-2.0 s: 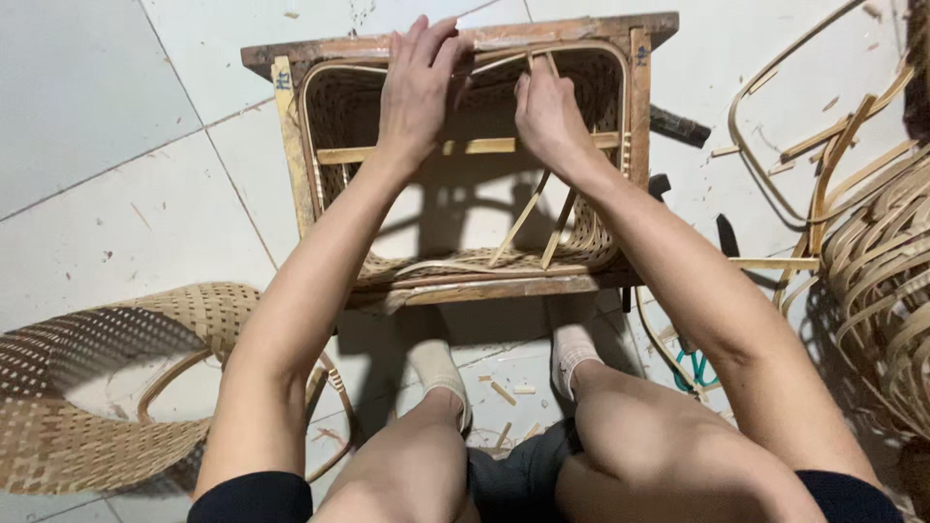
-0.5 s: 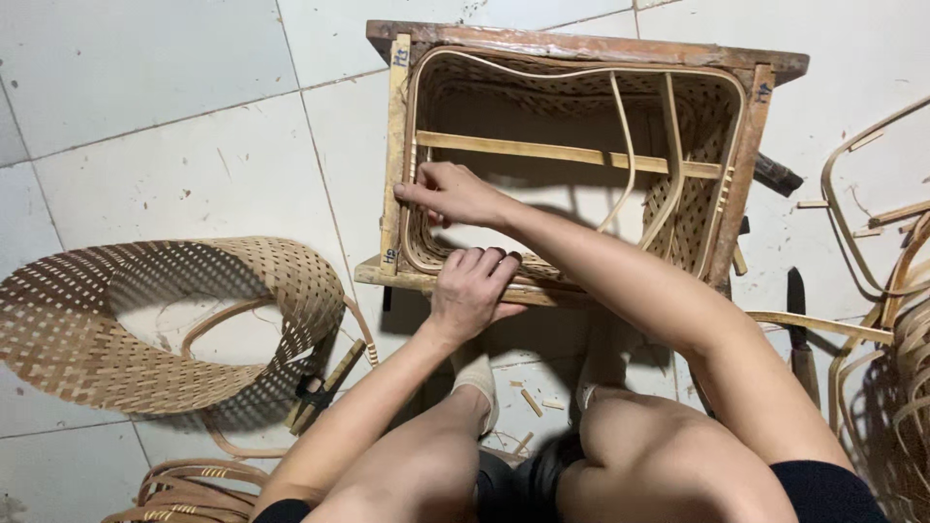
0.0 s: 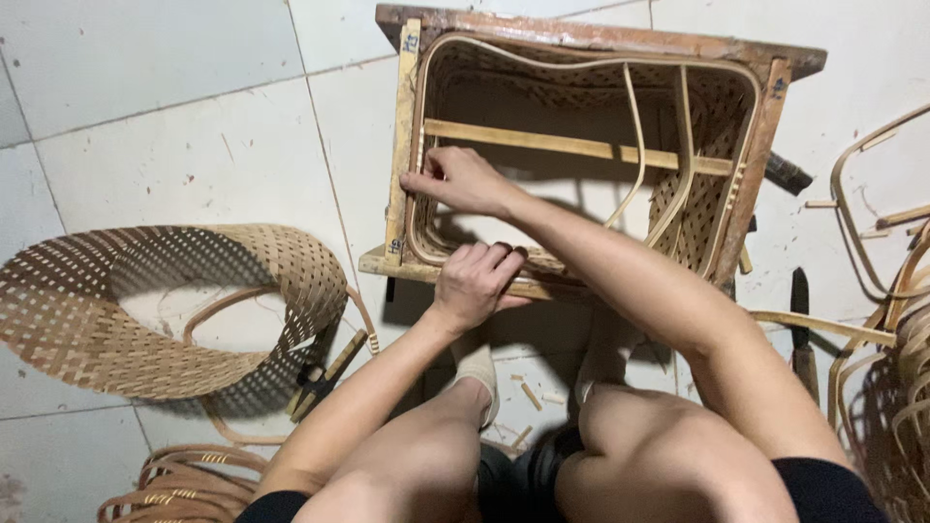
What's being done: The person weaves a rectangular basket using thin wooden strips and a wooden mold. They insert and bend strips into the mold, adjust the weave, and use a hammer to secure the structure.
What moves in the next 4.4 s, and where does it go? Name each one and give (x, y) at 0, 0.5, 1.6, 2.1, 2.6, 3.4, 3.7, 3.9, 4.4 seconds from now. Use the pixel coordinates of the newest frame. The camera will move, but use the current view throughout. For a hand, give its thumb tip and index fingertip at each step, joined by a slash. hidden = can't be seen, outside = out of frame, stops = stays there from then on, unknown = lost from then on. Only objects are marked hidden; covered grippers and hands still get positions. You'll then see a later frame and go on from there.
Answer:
long flat bamboo strip: (578, 147) (578, 147) (578, 147) (578, 147) (585, 160) (581, 104) stops
left hand: (531, 302)/(517, 255) (527, 301)/(510, 256) (511, 295)/(501, 258) (471, 205)/(438, 168) (403, 157)/(385, 135) (415, 155)/(402, 128) stops
right hand: (403, 181)/(434, 187) (424, 191)/(446, 200) (531, 279)/(518, 251) (693, 184)/(694, 166) (392, 138)/(407, 158) (413, 153)/(449, 134) (413, 151)/(453, 134) (418, 153)/(459, 133) (421, 155)/(462, 130)

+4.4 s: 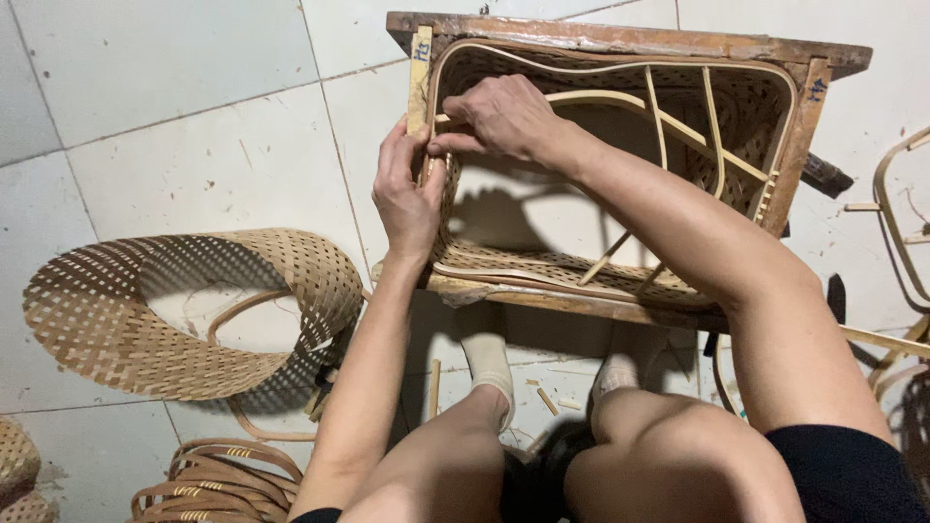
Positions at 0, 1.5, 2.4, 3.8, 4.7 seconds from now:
long flat bamboo strip: (607, 97) (610, 102) (620, 123) stops
thin bent bamboo rib: hidden hidden hidden outside (739, 171)
left hand: (434, 159)/(423, 130) (430, 157)/(418, 122) (502, 238)/(481, 195) (485, 198)/(480, 159) (565, 81)/(567, 65)
right hand: (436, 157)/(478, 129) (423, 142)/(442, 130) (529, 240)/(536, 211) outside (798, 1)/(762, 25)

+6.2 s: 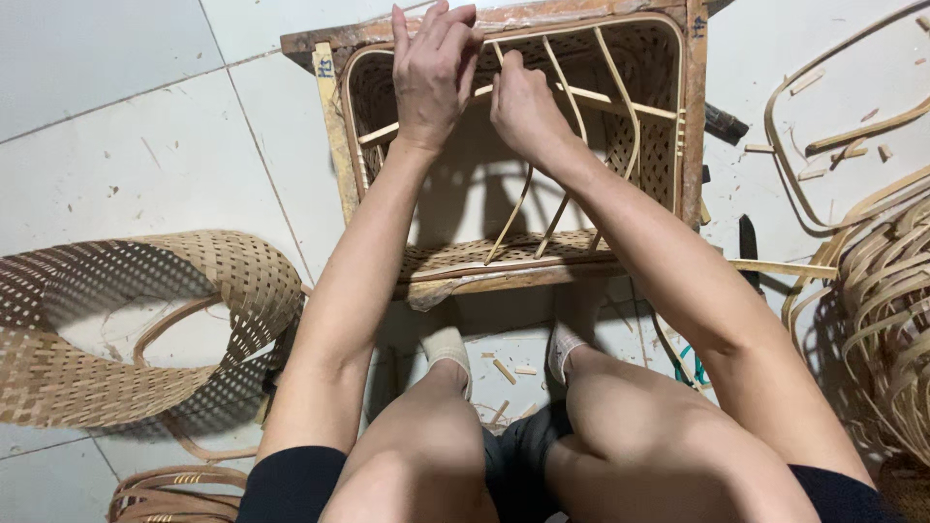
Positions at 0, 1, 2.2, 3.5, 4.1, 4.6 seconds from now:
wooden-handled knife: (748, 259) (748, 259) hidden (818, 160) (619, 11) outside
left hand: (478, 47)/(475, 35) (447, 58)/(440, 31) (408, 71)/(418, 61) (435, 67)/(442, 50) (433, 77)/(450, 52) (438, 76)/(448, 54)
right hand: (490, 65)/(503, 69) (483, 73)/(498, 36) (653, 67)/(658, 42) (802, 150)/(795, 145) (528, 20)/(510, 11) (530, 15)/(501, 8)

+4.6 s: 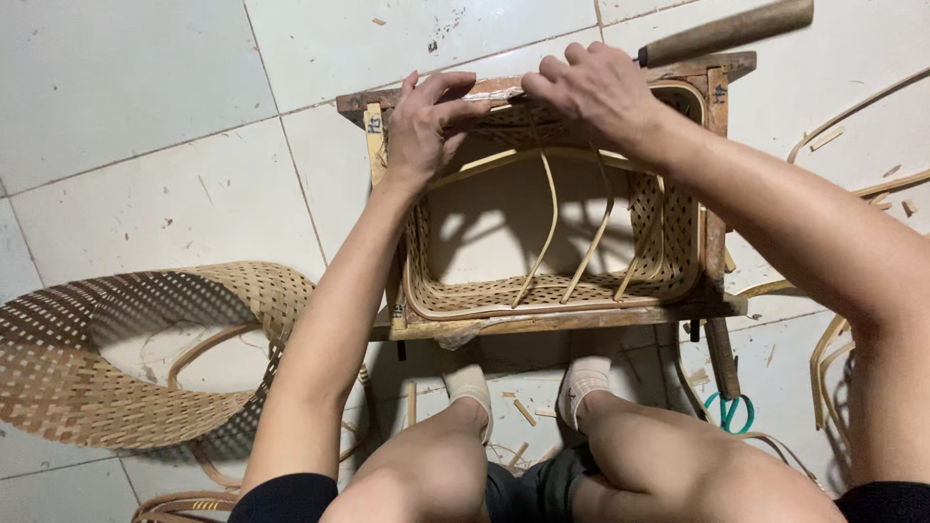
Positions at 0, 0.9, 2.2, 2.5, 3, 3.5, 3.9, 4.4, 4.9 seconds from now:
thin bent bamboo rib: (798, 315) (798, 315) (798, 315) (798, 315) (779, 300) (593, 244) (508, 236) (528, 236) (526, 233)
wooden-handled knife: (647, 57) (634, 79) (863, 88) (745, 263) (741, 270) stops
left hand: (473, 128)/(484, 108) (482, 127)/(488, 112) (443, 124)/(461, 115) (419, 125)/(422, 119) (405, 129)/(411, 119) (468, 115)/(471, 97) (482, 113)/(483, 96) (481, 106)/(478, 91) (482, 103)/(478, 94)
right hand: (563, 76)/(535, 69) (552, 74)/(540, 74) (821, 56)/(819, 66) (726, 181)/(722, 180) (810, 273)/(820, 273) (646, 101)/(643, 81) (501, 101)/(497, 85) (494, 122)/(504, 128) (499, 132)/(502, 123)

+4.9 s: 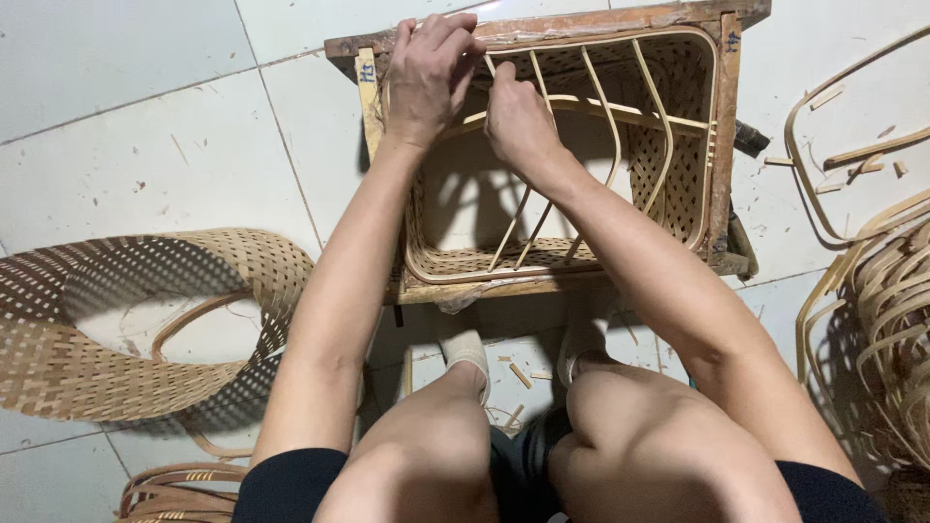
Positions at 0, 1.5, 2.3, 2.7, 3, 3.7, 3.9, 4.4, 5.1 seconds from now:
thin bent bamboo rib: (616, 142) (616, 142) (589, 204) (592, 197) (605, 159) stops
wooden-handled knife: (737, 237) (737, 237) (737, 237) (737, 237) (712, 211) (769, 227) (806, 221) stops
claw hammer: (822, 289) (822, 289) (822, 289) (822, 289) (822, 289) (822, 289) (785, 289) outside outside
left hand: (477, 56)/(473, 45) (509, 56)/(513, 47) (522, 54)/(520, 45) (508, 61)/(545, 44) (495, 64)/(559, 44) (507, 50)/(554, 54) (515, 49)/(549, 53) (517, 48)/(565, 51) (528, 49)/(564, 48)
right hand: (495, 87)/(499, 78) (724, 120)/(711, 108) (551, 68)/(560, 76) (569, 96)/(569, 83) (710, 178)/(727, 165) (729, 212)/(743, 207) (673, 254)/(694, 230) (746, 140)/(761, 110) (753, 142)/(768, 95)

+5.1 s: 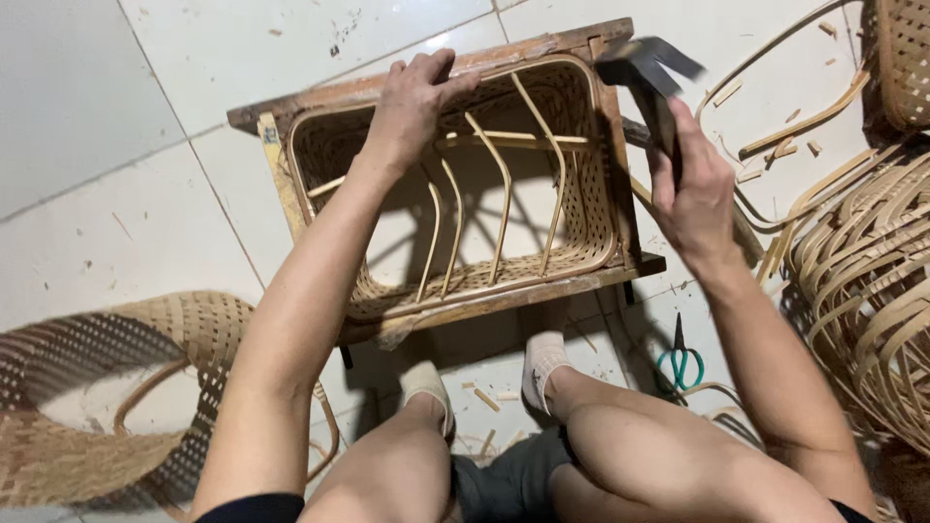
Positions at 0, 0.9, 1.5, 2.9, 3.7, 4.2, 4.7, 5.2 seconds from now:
wooden mold with woven basket: (456, 186) (464, 176) (467, 167) (469, 163) (478, 177) (470, 195) (417, 134) (433, 159)
claw hammer: (661, 119) (622, 306) (514, 306) (430, 111) (682, 259) (678, 292) stops
left hand: (443, 86)/(476, 80) (358, 273)/(325, 224) (363, 263)/(328, 223) (367, 256)/(333, 225) (347, 245)/(315, 227) (331, 253)/(319, 230) (181, 216)/(191, 207) (265, 213)/(253, 208)
right hand: (660, 142)/(661, 98) (627, 306)/(628, 277) (540, 311)/(499, 276) (498, 118)/(480, 73) (678, 261)/(706, 248) (619, 189)/(622, 181) (674, 131)/(684, 126) (595, 157)/(601, 136)

